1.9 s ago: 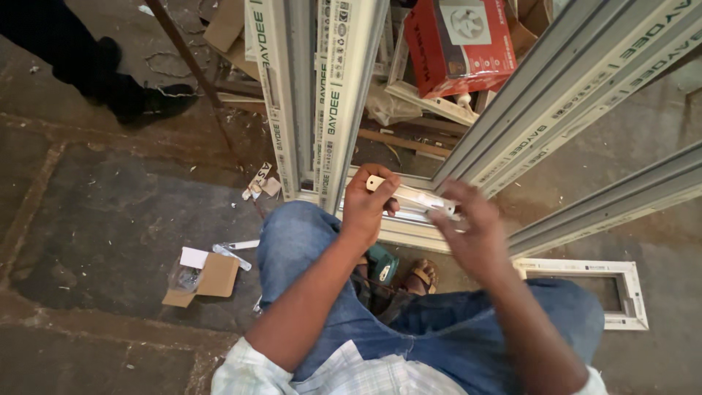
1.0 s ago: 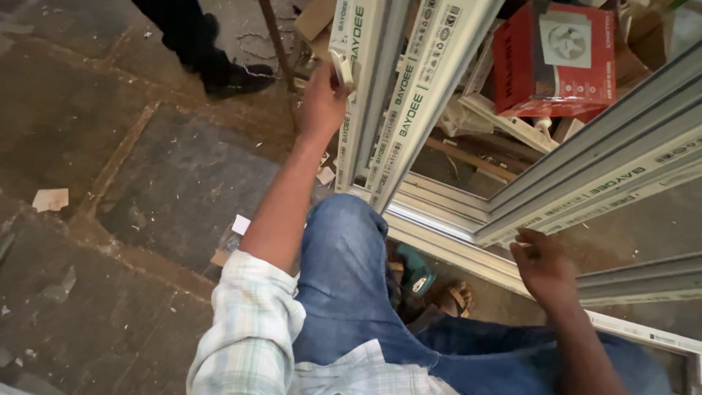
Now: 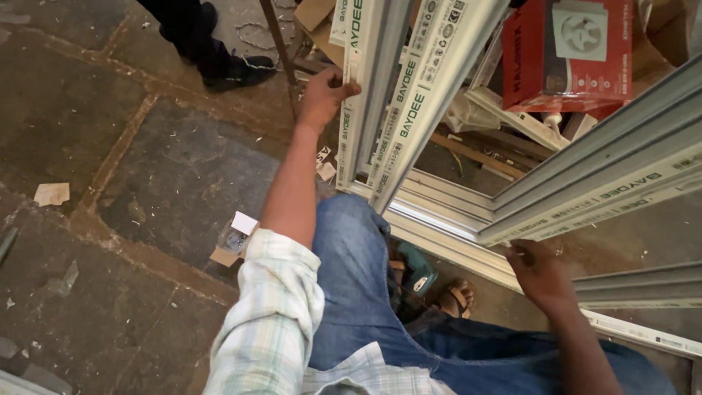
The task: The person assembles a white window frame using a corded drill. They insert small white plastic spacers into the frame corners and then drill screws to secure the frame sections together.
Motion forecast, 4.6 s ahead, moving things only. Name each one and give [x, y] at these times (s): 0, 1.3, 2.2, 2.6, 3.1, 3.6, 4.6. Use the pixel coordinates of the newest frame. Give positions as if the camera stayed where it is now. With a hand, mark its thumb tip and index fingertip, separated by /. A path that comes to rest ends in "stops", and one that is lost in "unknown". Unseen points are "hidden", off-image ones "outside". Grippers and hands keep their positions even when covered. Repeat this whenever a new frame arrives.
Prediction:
teal corded drill: [417, 270] [417, 270] [417, 270] [409, 257] [408, 259] [499, 278] [517, 279]
handful of small screws: hidden hidden hidden [232, 250] [229, 245] [263, 208] hidden
left hand: [360, 88]/[353, 83] [251, 239]/[250, 241] [254, 243]/[254, 244] [230, 237]/[234, 238] [217, 235]/[221, 237] [262, 194]/[262, 202] [471, 210]/[486, 224]
right hand: [510, 253]/[515, 243] [487, 275]/[491, 268] [413, 295]/[424, 281] [406, 280]/[424, 261] [416, 279]/[414, 264] [528, 295]/[517, 258] [540, 318]/[490, 260]

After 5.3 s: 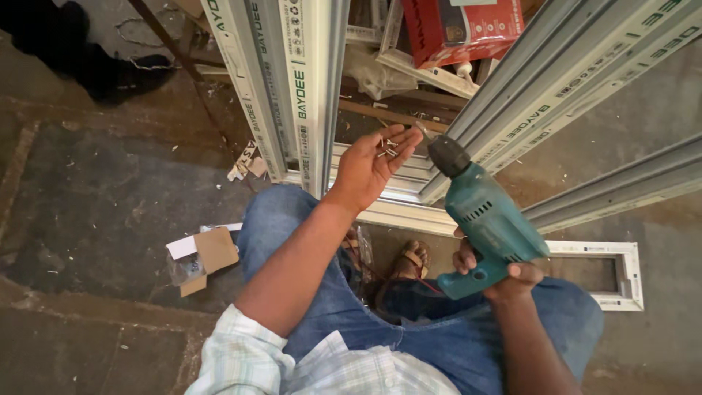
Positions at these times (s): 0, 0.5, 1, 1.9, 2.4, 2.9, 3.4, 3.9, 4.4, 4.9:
teal corded drill: [488, 223] [462, 214] [448, 216] [657, 241] outside outside outside outside outside outside
left hand: [376, 132]/[398, 131] [374, 135]/[388, 119] [371, 134]/[372, 136] [525, 126]/[530, 129] [551, 110]/[517, 93] [551, 112]/[525, 91] [548, 120]/[518, 102] [555, 121]/[522, 105] stops
right hand: [518, 271]/[480, 220] [500, 260]/[466, 213] [485, 261]/[453, 219] [566, 288]/[578, 241] [609, 256]/[631, 222] [605, 241]/[620, 208] [615, 236]/[632, 207] [599, 235]/[637, 205] [593, 231]/[653, 189] [597, 242]/[639, 183]

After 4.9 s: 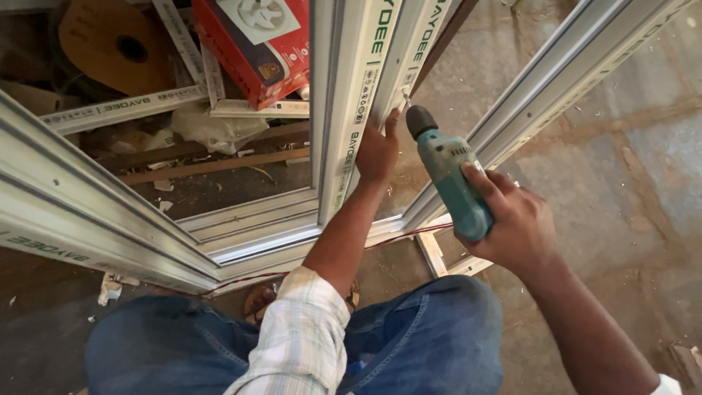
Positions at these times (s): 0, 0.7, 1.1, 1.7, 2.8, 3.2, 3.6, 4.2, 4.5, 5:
teal corded drill: [451, 179] [456, 168] [456, 170] [436, 255] [430, 250] [433, 249] [421, 229] [421, 213] [422, 212] [409, 209]
left hand: [398, 114]/[365, 109] [399, 113]/[365, 106] [400, 106]/[378, 107] [349, 198]/[355, 193] [345, 157]/[353, 161] [355, 159]/[362, 161] [376, 145]/[385, 157] [383, 147]/[393, 139] [373, 135]/[372, 130] [373, 107]/[356, 92]
right hand: [460, 225]/[465, 166] [475, 209]/[461, 155] [470, 213]/[468, 155] [463, 278]/[441, 248] [457, 272]/[434, 242] [458, 273]/[436, 242] [422, 269]/[443, 224] [419, 246]/[435, 206] [417, 241]/[435, 206] [404, 240]/[420, 208]

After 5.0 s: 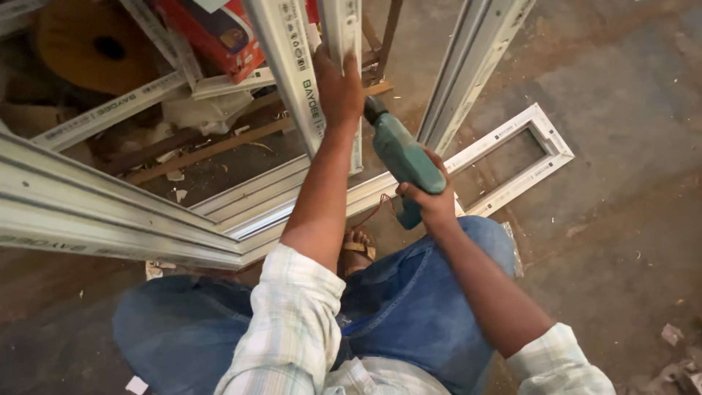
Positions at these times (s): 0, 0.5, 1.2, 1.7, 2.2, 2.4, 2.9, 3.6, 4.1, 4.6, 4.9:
teal corded drill: [405, 154] [395, 151] [392, 154] [393, 148] [407, 148] [422, 146] [434, 148] [288, 244] [273, 256] [156, 298] [62, 297]
handful of small screws: hidden hidden hidden hidden hidden hidden hidden [180, 240] [175, 255] hidden hidden
left hand: [347, 50]/[328, 39] [352, 44]/[328, 41] [355, 45]/[329, 40] [358, 46]/[332, 40] [353, 78]/[342, 54] [374, 117]/[378, 111] [228, 195]/[238, 192] [163, 241]/[170, 239] [161, 250]/[170, 252] [142, 195]/[151, 193] [63, 154]/[81, 156]
right hand: [404, 187]/[418, 150] [392, 187]/[409, 142] [399, 188]/[402, 139] [401, 183]/[399, 136] [401, 181]/[416, 133] [429, 166]/[421, 145] [463, 178]/[429, 144] [326, 261]/[291, 236] [303, 274]/[277, 249] [206, 340]/[150, 274] [141, 335]/[51, 280]

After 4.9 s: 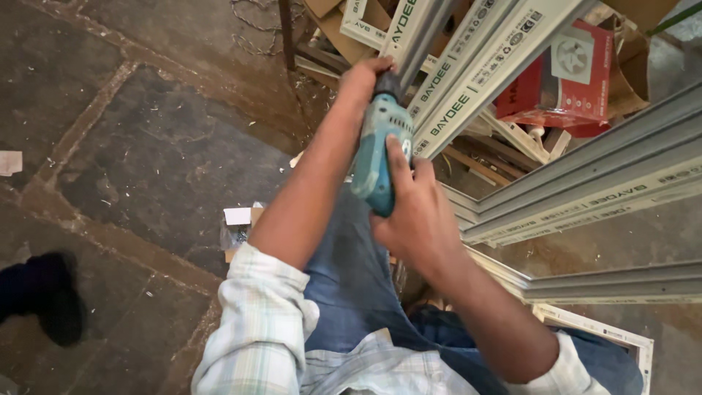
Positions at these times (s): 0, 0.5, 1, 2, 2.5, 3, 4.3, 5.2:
teal corded drill: [381, 148] [376, 135] [364, 128] [359, 119] [358, 117] [361, 115] [388, 161] [465, 228]
left hand: [388, 59]/[391, 69] [388, 47]/[395, 55] [385, 49]/[387, 31] [400, 44]/[406, 1] [405, 42]/outside [405, 37]/outside [361, 79]/[360, 79] [388, 135]/[389, 134]
right hand: [377, 214]/[395, 134] [370, 197]/[390, 117] [356, 191]/[378, 110] [341, 178]/[364, 105] [344, 173]/[362, 100] [344, 170]/[358, 98] [384, 214]/[402, 136] [468, 281]/[462, 231]

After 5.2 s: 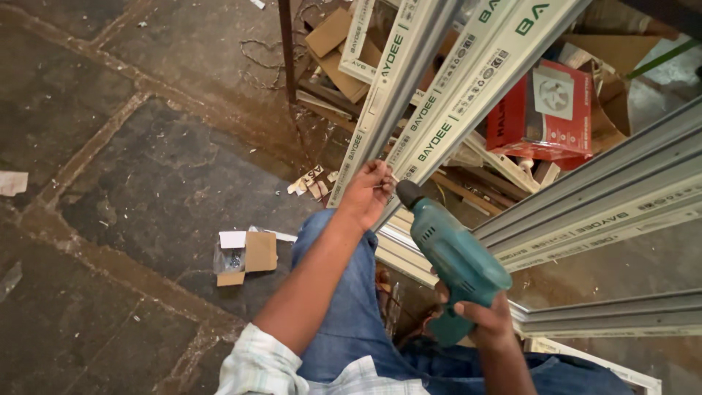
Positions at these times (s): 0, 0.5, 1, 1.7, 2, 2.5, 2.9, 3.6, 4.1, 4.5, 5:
teal corded drill: [455, 255] [459, 257] [376, 232] [356, 198] [352, 194] [343, 189] [343, 190] [346, 186] [346, 183] [362, 211] [434, 326]
left hand: [382, 164]/[383, 163] [383, 169]/[385, 175] [371, 155]/[377, 160] [372, 131]/[377, 137] [371, 129]/[376, 135] [372, 97]/[369, 103] [376, 109]/[370, 105] [379, 109]/[371, 104] [379, 103]/[370, 107] [372, 97]/[356, 107] [364, 107]/[351, 109]
right hand: [459, 308]/[452, 257] [466, 311]/[453, 258] [386, 289]/[389, 218] [359, 248]/[362, 183] [352, 244]/[359, 179] [334, 239]/[346, 176] [328, 241]/[342, 178] [334, 232]/[344, 175] [334, 235]/[339, 173] [364, 248]/[378, 187] [417, 324]/[419, 305]

